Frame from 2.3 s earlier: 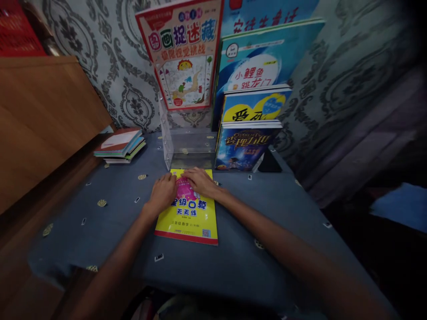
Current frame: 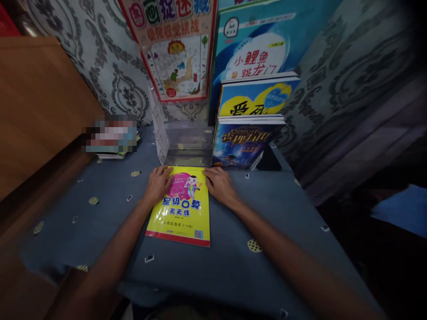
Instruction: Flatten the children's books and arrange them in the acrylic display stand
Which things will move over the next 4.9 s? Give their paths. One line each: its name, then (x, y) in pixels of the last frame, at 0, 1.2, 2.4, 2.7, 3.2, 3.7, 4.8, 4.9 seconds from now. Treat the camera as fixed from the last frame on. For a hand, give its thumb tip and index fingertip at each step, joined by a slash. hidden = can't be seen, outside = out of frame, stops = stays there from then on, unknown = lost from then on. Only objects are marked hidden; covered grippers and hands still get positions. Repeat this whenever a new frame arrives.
left hand: (171, 175)/(172, 169) (191, 179)/(195, 174) (208, 188)/(209, 174) (207, 189)/(209, 176) (199, 186)/(210, 186) (194, 188)/(206, 193) (197, 196)/(208, 206) (198, 196)/(209, 205)
right hand: (206, 178)/(199, 174) (206, 208)/(197, 201) (201, 240)/(196, 201) (201, 240)/(197, 203) (203, 239)/(198, 206) (204, 235)/(198, 218) (200, 250)/(194, 225) (200, 249)/(194, 224)

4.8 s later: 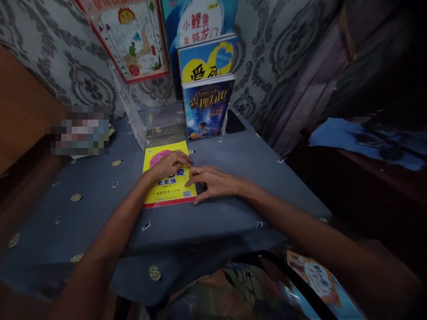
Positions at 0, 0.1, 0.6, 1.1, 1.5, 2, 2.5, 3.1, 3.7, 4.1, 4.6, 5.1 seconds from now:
yellow math workbook with cartoon cover: (168, 173) (168, 173) (168, 173) (168, 173) (168, 173) (168, 173) (168, 173) (168, 173) (170, 177) (171, 170) (161, 146) (155, 139)
left hand: (181, 165)/(192, 171) (182, 165)/(193, 170) (181, 165)/(193, 169) (186, 163)/(193, 169) (185, 164)/(194, 168) (167, 161)/(175, 159) (161, 160)/(169, 158) (152, 159)/(153, 154) unknown
right hand: (191, 205)/(183, 188) (191, 205)/(183, 188) (192, 205)/(184, 189) (194, 205)/(187, 191) (191, 202)/(187, 189) (194, 183)/(190, 176) (193, 181)/(187, 172) (193, 182)/(188, 171) (194, 181)/(189, 171) (192, 163)/(187, 147) (185, 147)/(177, 143) (181, 136)/(177, 135)

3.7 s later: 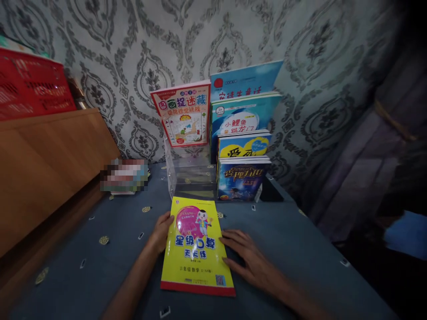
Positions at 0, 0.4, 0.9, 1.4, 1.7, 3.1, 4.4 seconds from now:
yellow math workbook with cartoon cover: (196, 244) (200, 242) (196, 217) (193, 212) (191, 201) (175, 92) (178, 99)
right hand: (223, 259)/(216, 240) (224, 241)/(217, 214) (220, 224)/(210, 214) (217, 214)/(213, 208) (213, 202)/(208, 195) (196, 91)/(194, 83) unknown

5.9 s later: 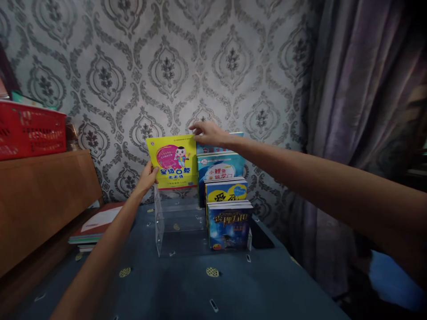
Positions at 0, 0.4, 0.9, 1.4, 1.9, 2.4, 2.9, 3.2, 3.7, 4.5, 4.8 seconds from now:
reddish-brown book with white text panel: (100, 220) (100, 220) (100, 220) (100, 220) (100, 220) (105, 217) (105, 221) (104, 225) (108, 246) (126, 280) (129, 277)
left hand: (159, 167)/(158, 165) (159, 167)/(158, 165) (160, 168)/(159, 164) (160, 170)/(158, 166) (147, 214)/(151, 210) (116, 230)/(109, 223) (107, 233)/(108, 232) (107, 235)/(106, 236) (121, 255)/(121, 254) (123, 251)/(122, 245) (121, 252)/(120, 248)
right hand: (195, 139)/(188, 130) (194, 137)/(187, 136) (194, 137)/(187, 136) (192, 136)/(186, 133) (186, 291)/(173, 302) (186, 309)/(176, 317) (187, 311)/(177, 318) (187, 312)/(176, 319) (186, 311)/outside outside outside

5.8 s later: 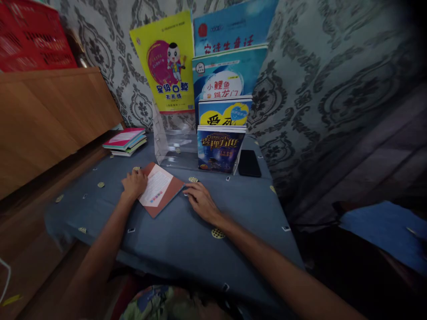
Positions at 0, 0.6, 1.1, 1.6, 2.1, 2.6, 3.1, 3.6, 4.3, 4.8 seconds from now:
reddish-brown book with white text panel: (156, 188) (178, 201) (178, 197) (178, 194) (177, 194) (177, 195) (169, 201) (170, 190) stops
left hand: (145, 175)/(141, 174) (159, 186)/(153, 188) (170, 184)/(177, 179) (170, 184)/(177, 179) (163, 177)/(163, 180) (163, 180)/(163, 181) (178, 183)/(183, 178) (190, 183)/(195, 175) (174, 173)/(176, 167) (173, 173)/(174, 168)
right hand: (189, 194)/(180, 193) (192, 194)/(185, 193) (187, 185)/(182, 184) (183, 195)/(183, 181) (195, 190)/(193, 180) (197, 188)/(195, 182) (193, 214)/(193, 208) (175, 224)/(174, 219) (188, 181)/(188, 172) (189, 180)/(188, 171)

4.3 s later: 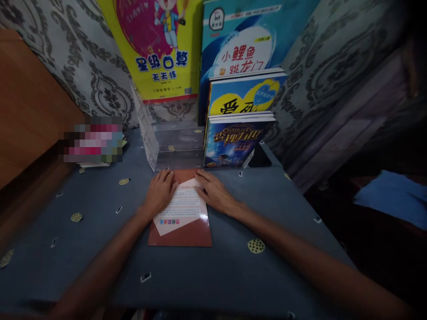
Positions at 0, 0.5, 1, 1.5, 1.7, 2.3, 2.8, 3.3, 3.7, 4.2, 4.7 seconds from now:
left hand: (175, 181)/(175, 173) (174, 182)/(173, 174) (172, 184)/(171, 177) (167, 185)/(167, 178) (165, 184)/(165, 178) (164, 184)/(165, 180) (166, 182)/(166, 178) (176, 189)/(185, 180) (184, 234)/(202, 235) (186, 243)/(200, 232) (153, 219)/(155, 208)
right hand: (196, 188)/(191, 176) (197, 187)/(192, 175) (197, 186)/(194, 176) (194, 191)/(191, 178) (191, 194)/(190, 178) (190, 195)/(189, 178) (191, 188)/(190, 175) (192, 187)/(190, 174) (192, 186)/(189, 174) (193, 197)/(189, 185) (194, 243)/(189, 214)

